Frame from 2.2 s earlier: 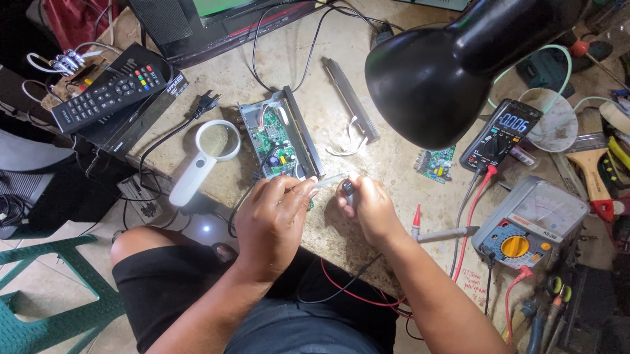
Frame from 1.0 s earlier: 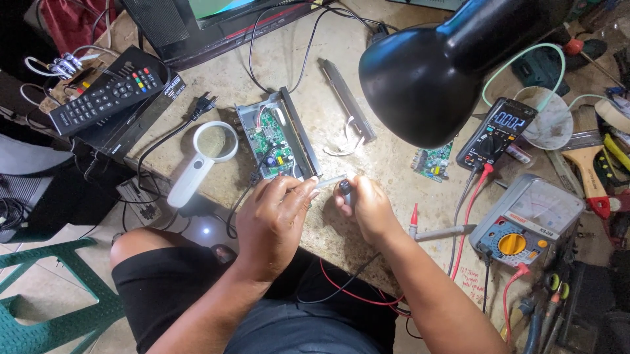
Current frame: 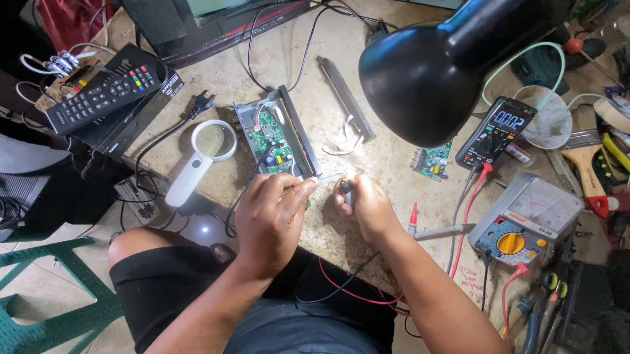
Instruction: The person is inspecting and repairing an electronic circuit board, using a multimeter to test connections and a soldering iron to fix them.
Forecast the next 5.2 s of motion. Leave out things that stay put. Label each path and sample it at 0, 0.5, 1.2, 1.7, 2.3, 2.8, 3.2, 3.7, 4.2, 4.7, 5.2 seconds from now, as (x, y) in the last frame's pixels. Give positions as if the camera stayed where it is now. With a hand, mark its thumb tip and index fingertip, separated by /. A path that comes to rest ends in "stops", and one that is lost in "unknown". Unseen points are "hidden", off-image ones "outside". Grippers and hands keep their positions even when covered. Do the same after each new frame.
translucent hot glue stick: (320, 182) (320, 180) (319, 182) (309, 181) (325, 235) (354, 198) (347, 197) (345, 197) (349, 192) stops
white lighter with black star: (346, 193) (347, 193) (347, 191) (357, 189) (382, 182) stops
left hand: (312, 186)/(314, 181) (315, 188)/(314, 178) (316, 187)/(313, 177) (304, 191)/(306, 178) (326, 232)/(316, 239) (312, 208)/(287, 191) (306, 213)/(287, 192) (304, 209)/(286, 193) (302, 209)/(287, 194) stops
right hand: (349, 175)/(337, 198) (349, 176)/(336, 198) (349, 176)/(336, 199) (365, 166)/(348, 200) (316, 235)/(318, 217) (325, 192)/(327, 186) (317, 192)/(317, 187) (313, 193)/(314, 190) (321, 188)/(321, 185) stops

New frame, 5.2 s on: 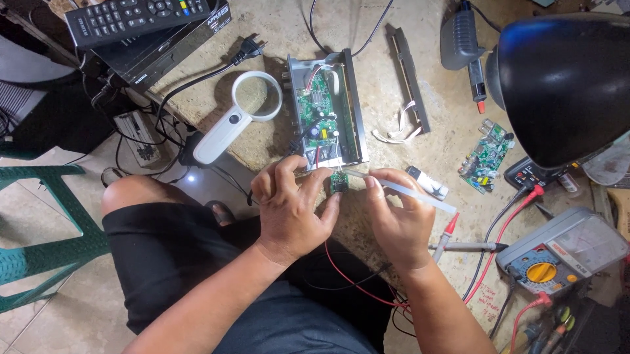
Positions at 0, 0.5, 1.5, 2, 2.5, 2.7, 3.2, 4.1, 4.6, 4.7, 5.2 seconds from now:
translucent hot glue stick: (402, 191) (396, 197) (394, 199) (400, 198) (426, 190) (452, 203) (408, 256) (372, 110) (425, 122) (406, 115) (356, 74)
left hand: (334, 197)/(328, 175) (335, 197)/(326, 176) (333, 197)/(326, 175) (334, 196)/(326, 175) (331, 198)/(322, 176) (319, 207)/(307, 191) (320, 224)/(306, 166) (67, 232)/(27, 238) (92, 222)/(50, 219) (98, 214)/(60, 211) (97, 219)/(67, 214)
right hand: (371, 178)/(372, 174) (364, 182)/(363, 178) (363, 182)/(362, 178) (371, 182)/(369, 176) (400, 184)/(399, 175) (419, 187)/(422, 178) (396, 247)/(402, 234) (387, 145)/(362, 116) (430, 143)/(426, 142) (404, 120)/(410, 114) (367, 85)/(360, 71)

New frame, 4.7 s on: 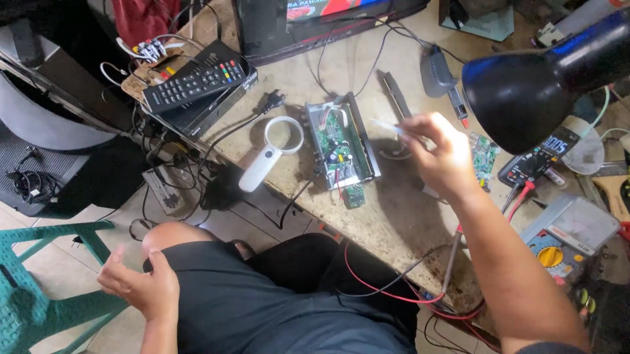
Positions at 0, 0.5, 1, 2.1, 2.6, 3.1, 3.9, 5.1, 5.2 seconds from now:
translucent hot glue stick: (404, 133) (358, 107) (333, 125) (340, 126) stops
left hand: (151, 248)/(121, 248) (149, 253)/(125, 251) (143, 259)/(124, 259) unknown
right hand: (403, 136)/(407, 131) (369, 113)/(362, 104) (347, 124)/(335, 119) (421, 183)/(422, 177) (427, 178)/(426, 169) (429, 179)/(427, 168) (423, 178)/(421, 169) (410, 185)/(409, 176) (409, 186)/(409, 177)

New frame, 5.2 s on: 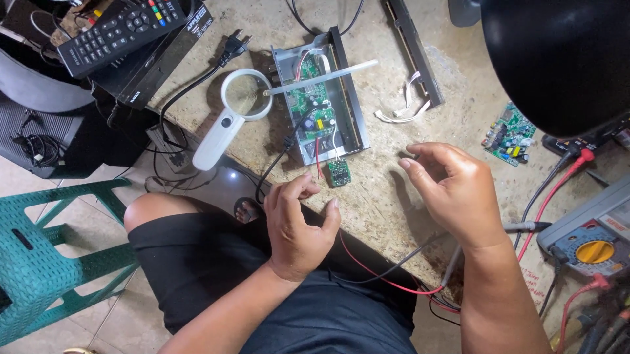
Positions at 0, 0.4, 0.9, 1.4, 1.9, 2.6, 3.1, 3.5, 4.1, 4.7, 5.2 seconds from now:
left hand: (331, 201)/(312, 176) (334, 202)/(305, 175) (336, 204)/(305, 180) (330, 230)/(321, 205) (331, 230)/(323, 205) (331, 231)/(324, 205) (332, 230)/(324, 204) (332, 229)/(323, 204) (331, 229)/(323, 203) (331, 229)/(322, 203) (335, 210)/(314, 199)
right hand: (407, 160)/(408, 148) (404, 163)/(403, 149) (401, 165)/(401, 151) (398, 166)/(398, 152) (398, 165)/(397, 151) (401, 163)/(401, 150) (402, 163)/(400, 149) (402, 161)/(401, 149) (400, 162)/(402, 152) (402, 165)/(402, 154) (376, 181)/(376, 171)

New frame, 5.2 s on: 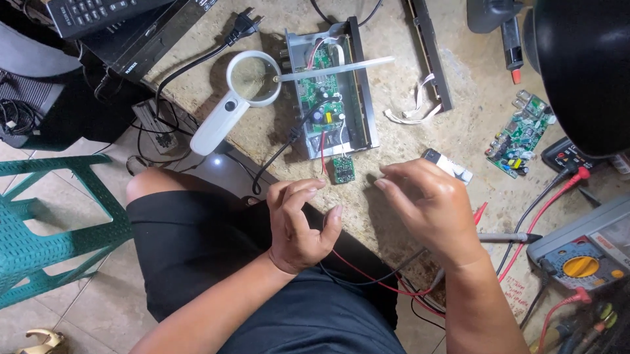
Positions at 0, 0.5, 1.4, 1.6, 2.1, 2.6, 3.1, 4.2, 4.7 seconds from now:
small green circuit board module: (343, 170) (343, 170) (344, 170) (343, 170) (343, 170) (343, 170) (343, 170) (363, 139) (372, 140)
left hand: (337, 208)/(317, 195) (341, 208)/(326, 195) (342, 208)/(327, 197) (341, 208)/(327, 197) (340, 209)/(326, 198) (341, 207)/(326, 196) (339, 206)/(325, 197) (359, 149)/(350, 135) (363, 148)/(361, 132)
right hand: (381, 181)/(382, 172) (358, 187)/(360, 170) (356, 188)/(358, 169) (356, 188)/(357, 169) (355, 185)/(357, 167) (354, 184)/(356, 169) (357, 181)/(357, 170) (373, 164)/(370, 146) (378, 153)/(376, 146)

